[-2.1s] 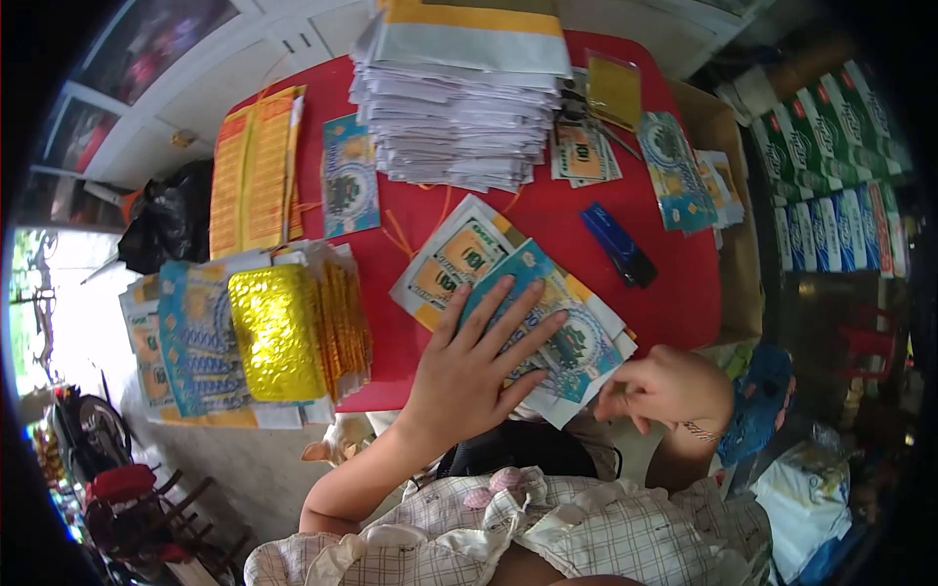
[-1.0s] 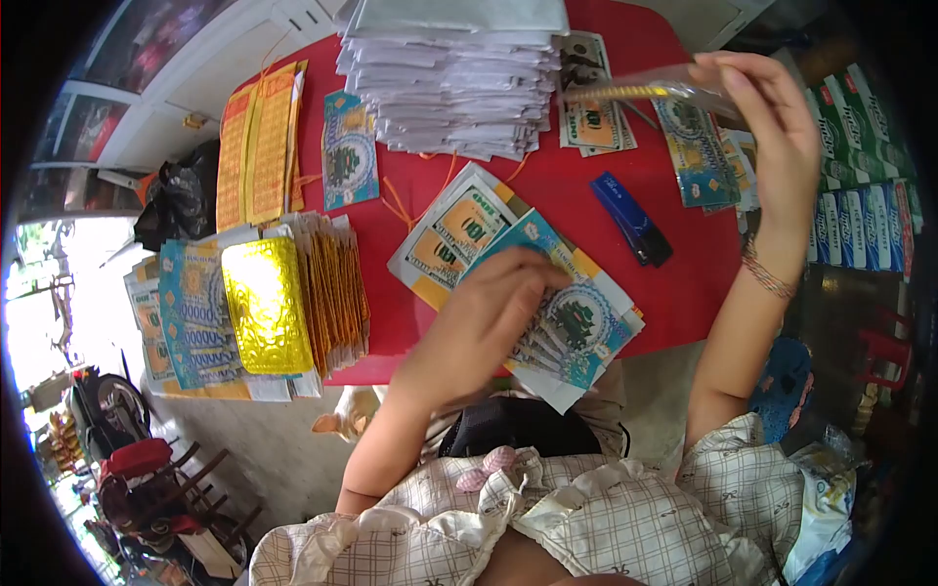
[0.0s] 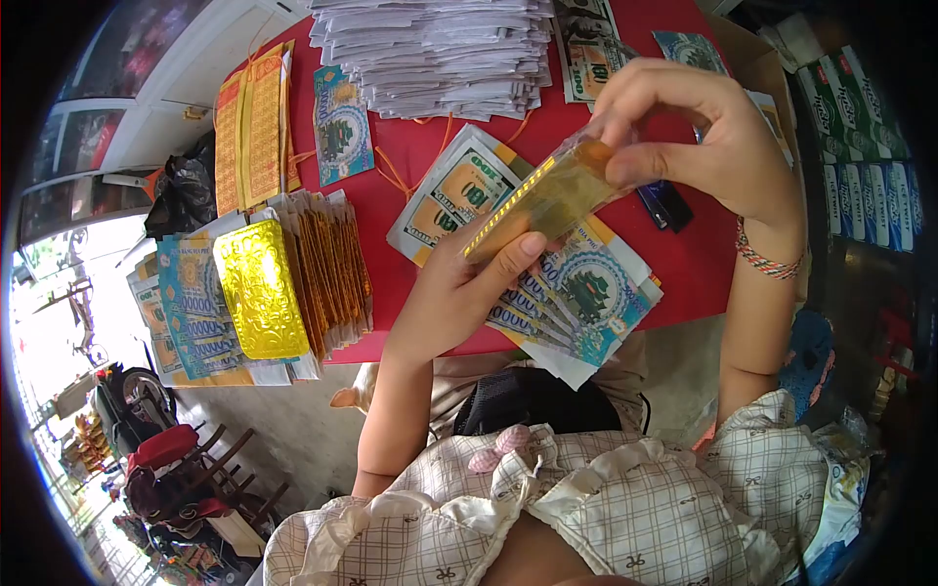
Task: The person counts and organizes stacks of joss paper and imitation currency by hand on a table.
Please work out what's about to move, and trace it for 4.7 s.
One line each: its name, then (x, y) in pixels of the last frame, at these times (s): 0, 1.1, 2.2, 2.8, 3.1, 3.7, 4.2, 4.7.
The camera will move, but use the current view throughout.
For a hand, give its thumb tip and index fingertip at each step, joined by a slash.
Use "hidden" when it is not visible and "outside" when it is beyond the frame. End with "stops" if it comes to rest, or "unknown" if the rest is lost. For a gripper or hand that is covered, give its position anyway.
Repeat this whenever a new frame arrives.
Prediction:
clear plastic packet of gold foil cards: (545, 202) (545, 191) (649, 12) (590, 45) stops
folded embossed gold foil card: hidden (693, 72) (732, 64) (590, 239) (574, 236) (564, 225) (667, 290) (596, 271)
left hand: (538, 243)/(550, 236) (535, 237)/(549, 241) (568, 273)/(578, 259) (515, 266)/(537, 241) (520, 255)/(514, 250) (511, 259)/(515, 186) (559, 294)/(566, 212) (553, 306)/(570, 224)
right hand: (619, 166)/(607, 145) (747, 0)/outside (700, 41)/(707, 12) (606, 200)/(602, 156) (567, 232)/(581, 170) (537, 287)/(606, 156) (625, 365)/(751, 254) (565, 352)/(670, 214)

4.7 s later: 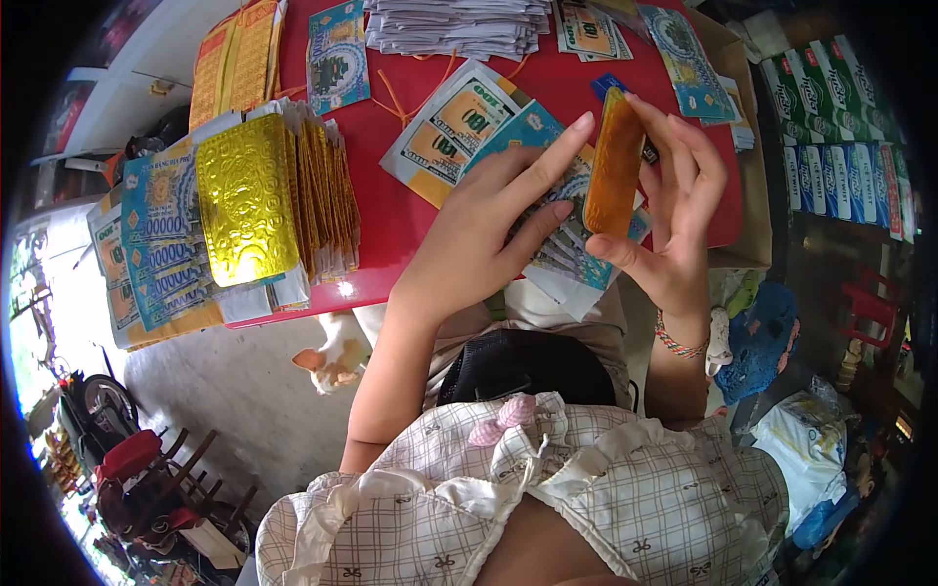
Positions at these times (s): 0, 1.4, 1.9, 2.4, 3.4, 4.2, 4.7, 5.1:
folded embossed gold foil card: (614, 164) (598, 182) (676, 300) (638, 292) (608, 317) (604, 254) (600, 245) (597, 247)
bundle of joss paper and imitation banknotes: (513, 183) (513, 183) (524, 188) (523, 190) (562, 211) (509, 168) (515, 174) (515, 177)
left hand: (562, 218)/(587, 124) (541, 224)/(574, 151) (574, 236)/(596, 202) (573, 246)/(594, 210) (577, 251)/(584, 205) (555, 238)/(584, 210) (573, 238)/(578, 203) (568, 238)/(549, 218)
right hand: (587, 251)/(675, 116) (587, 265)/(645, 102) (657, 351)/(729, 293) (598, 332)/(684, 302) (563, 355)/(653, 346) (563, 298)/(660, 256) (560, 300)/(650, 242) (660, 203)/(704, 166)

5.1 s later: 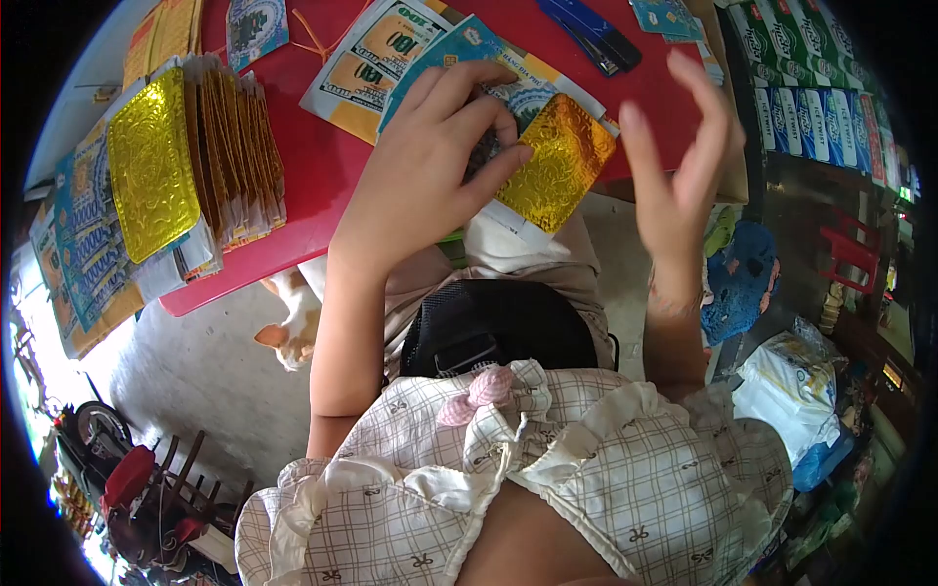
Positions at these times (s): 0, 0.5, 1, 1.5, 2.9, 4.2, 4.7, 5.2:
folded embossed gold foil card: (557, 163) (558, 163) (558, 166) (556, 162) (557, 180) (513, 114) (528, 125) (562, 150)
bundle of joss paper and imitation banknotes: (457, 103) (462, 102) (462, 104) (458, 99) (456, 120) (467, 88) (431, 82) (514, 113)
blue stapler: (591, 31) (630, 80) (679, 127) (613, 208) (576, 169) hidden (567, 159) (568, 149)
left hand: (521, 155)/(496, 135) (525, 152)/(500, 136) (523, 151)/(498, 135) (515, 147)/(495, 134) (506, 140)/(533, 110) unknown
right hand: (626, 110)/(674, 67) (642, 62)/(641, 30) (694, 137)/(706, 112) (601, 222)/(626, 203) (608, 197)/(633, 187) unknown

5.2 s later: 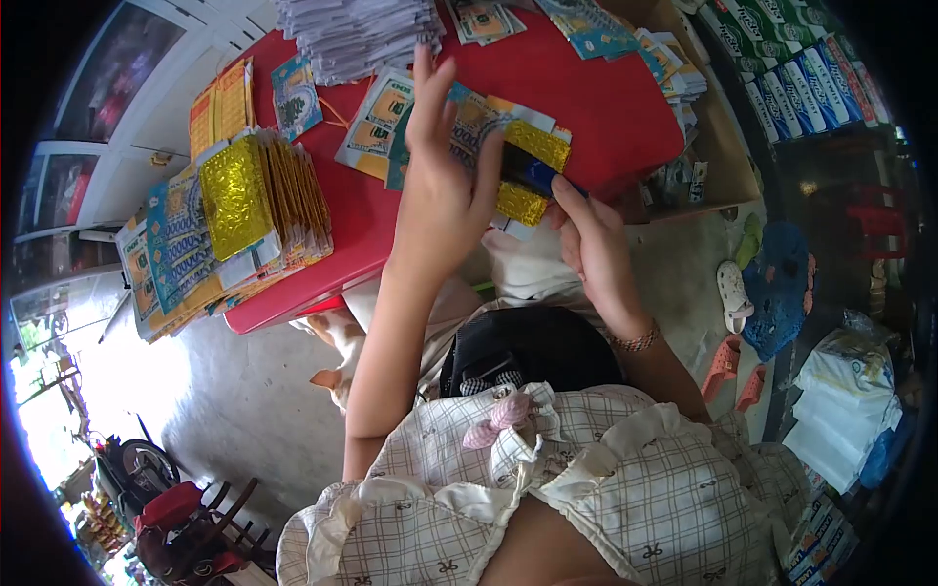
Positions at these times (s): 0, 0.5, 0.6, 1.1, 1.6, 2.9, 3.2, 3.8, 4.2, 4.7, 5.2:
folded embossed gold foil card: (529, 171) (527, 172) (528, 174) (414, 118) (450, 132) (490, 161) (488, 159) (425, 108) (418, 112) (429, 125) (444, 114)
bundle of joss paper and imitation banknotes: (457, 144) (450, 145) (447, 146) (403, 151) (436, 192) (445, 155) (446, 156) (451, 156) (437, 156) (432, 156) (458, 170)
blue stapler: (539, 171) (651, 132) (626, 120) hidden hidden (479, 69) (479, 69) (579, 98) (533, 66) (583, 52) (579, 61)
left hand: (495, 134)/(452, 64) (509, 241)/(518, 181) (503, 235)/(518, 178) (373, 122)/(358, 112) (429, 180)/(374, 128) (468, 200)/(444, 141) (467, 180)/(430, 139) (430, 126)/(399, 110) (407, 142)/(362, 100) (405, 146)/(366, 110) (406, 127)/(371, 94)
right hand: (565, 184)/(563, 222) (684, 154)/(662, 182) (664, 137)/(643, 167) (619, 98)/(622, 47) (503, 150)/(507, 47) (542, 162)/(549, 63) (517, 168)/(537, 70) (577, 77)/(596, 65) (522, 74)/(537, 54) (602, 7)/(544, 15) (590, 32)/(555, 38)

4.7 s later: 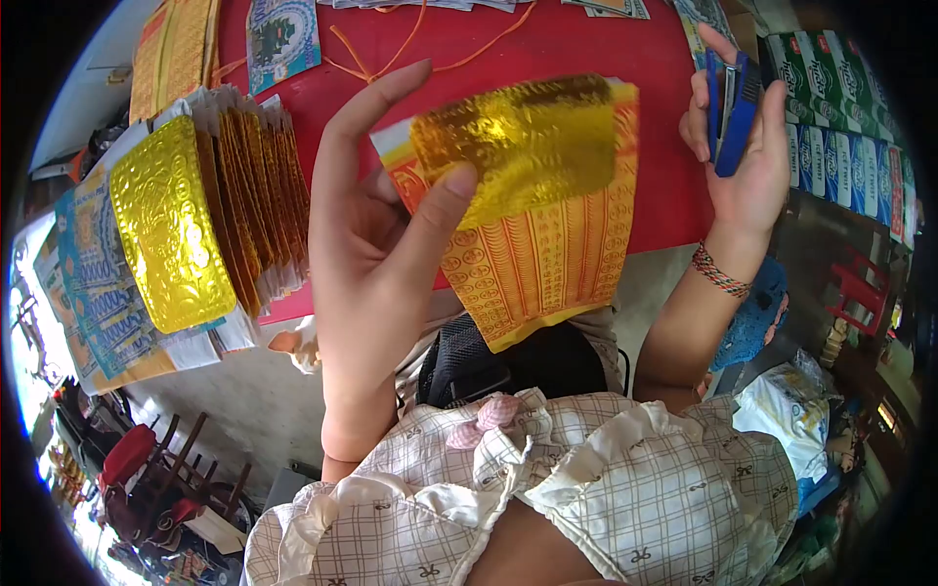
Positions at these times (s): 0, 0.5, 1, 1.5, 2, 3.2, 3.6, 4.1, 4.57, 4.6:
folded embossed gold foil card: (516, 146) (554, 147) (492, 88) (491, 88) (489, 86) (482, 85) (483, 87) (478, 86) (510, 92) (508, 92)
bundle of joss paper and imitation banknotes: (525, 227) (564, 280) (548, 212) (534, 202) (525, 197) (527, 204) (531, 203) (542, 207) stops
blue stapler: (731, 110) (721, 118) (595, 91) (566, 97) (564, 98) (551, 94) (540, 95) (510, 109) (655, 58) (664, 61)
left hand: (473, 180)/(406, 81) (508, 185)/(442, 74) (468, 119)/(468, 80) (474, 143)/(470, 93) (475, 142)/(483, 93) (472, 145)/(486, 97) (466, 153)/(485, 117) (469, 152)/(489, 119) (467, 160)/(498, 116) (469, 161)/(500, 117)
right hand: (787, 85)/(698, 29) (752, 94)/(702, 67) (579, 116)/(561, 50) (564, 122)/(537, 77) (554, 124)/(537, 77) (547, 119)/(527, 66) (544, 98)/(515, 71) (547, 87)/(523, 73) (630, 65)/(631, 27) (634, 71)/(638, 34)

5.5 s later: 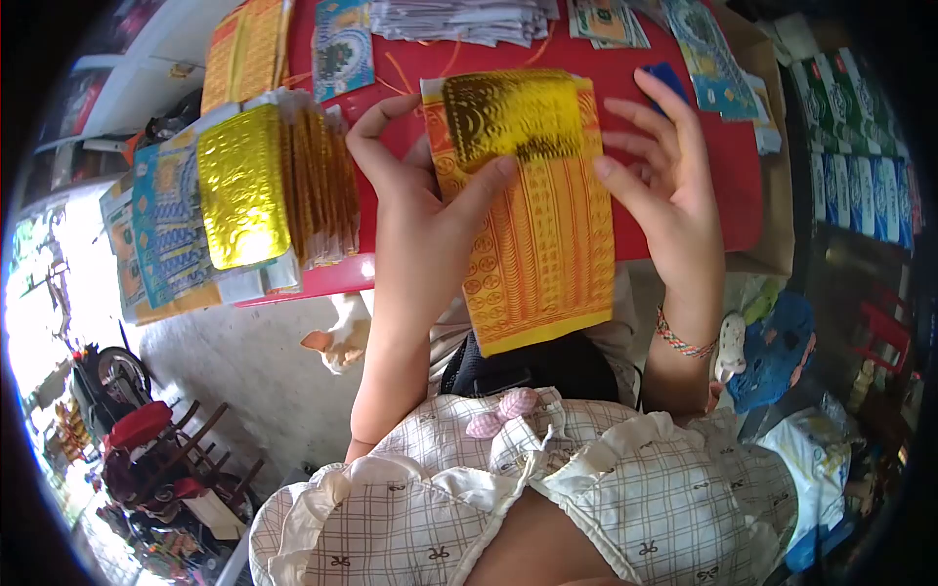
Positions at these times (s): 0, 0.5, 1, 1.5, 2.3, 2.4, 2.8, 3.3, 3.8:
folded embossed gold foil card: (513, 120) (518, 94) (359, 141) (233, 210) (239, 194) stops
bundle of joss paper and imitation banknotes: (528, 212) (540, 175) (76, 310) (182, 232) stops
left hand: (508, 160)/(433, 106) (444, 197)/(410, 130) (95, 422)/(67, 411) (194, 252)/(182, 205) (220, 316)/(187, 245) (239, 461)/(152, 380) outside outside outside
right hand: (599, 163)/(637, 83) (636, 225)/(638, 164) (668, 211)/(652, 141) (612, 181)/(600, 143) (580, 181)/(562, 153) (577, 181)/(560, 153) (571, 181)/(556, 157) (563, 180)/(552, 149) (574, 185)/(564, 158)

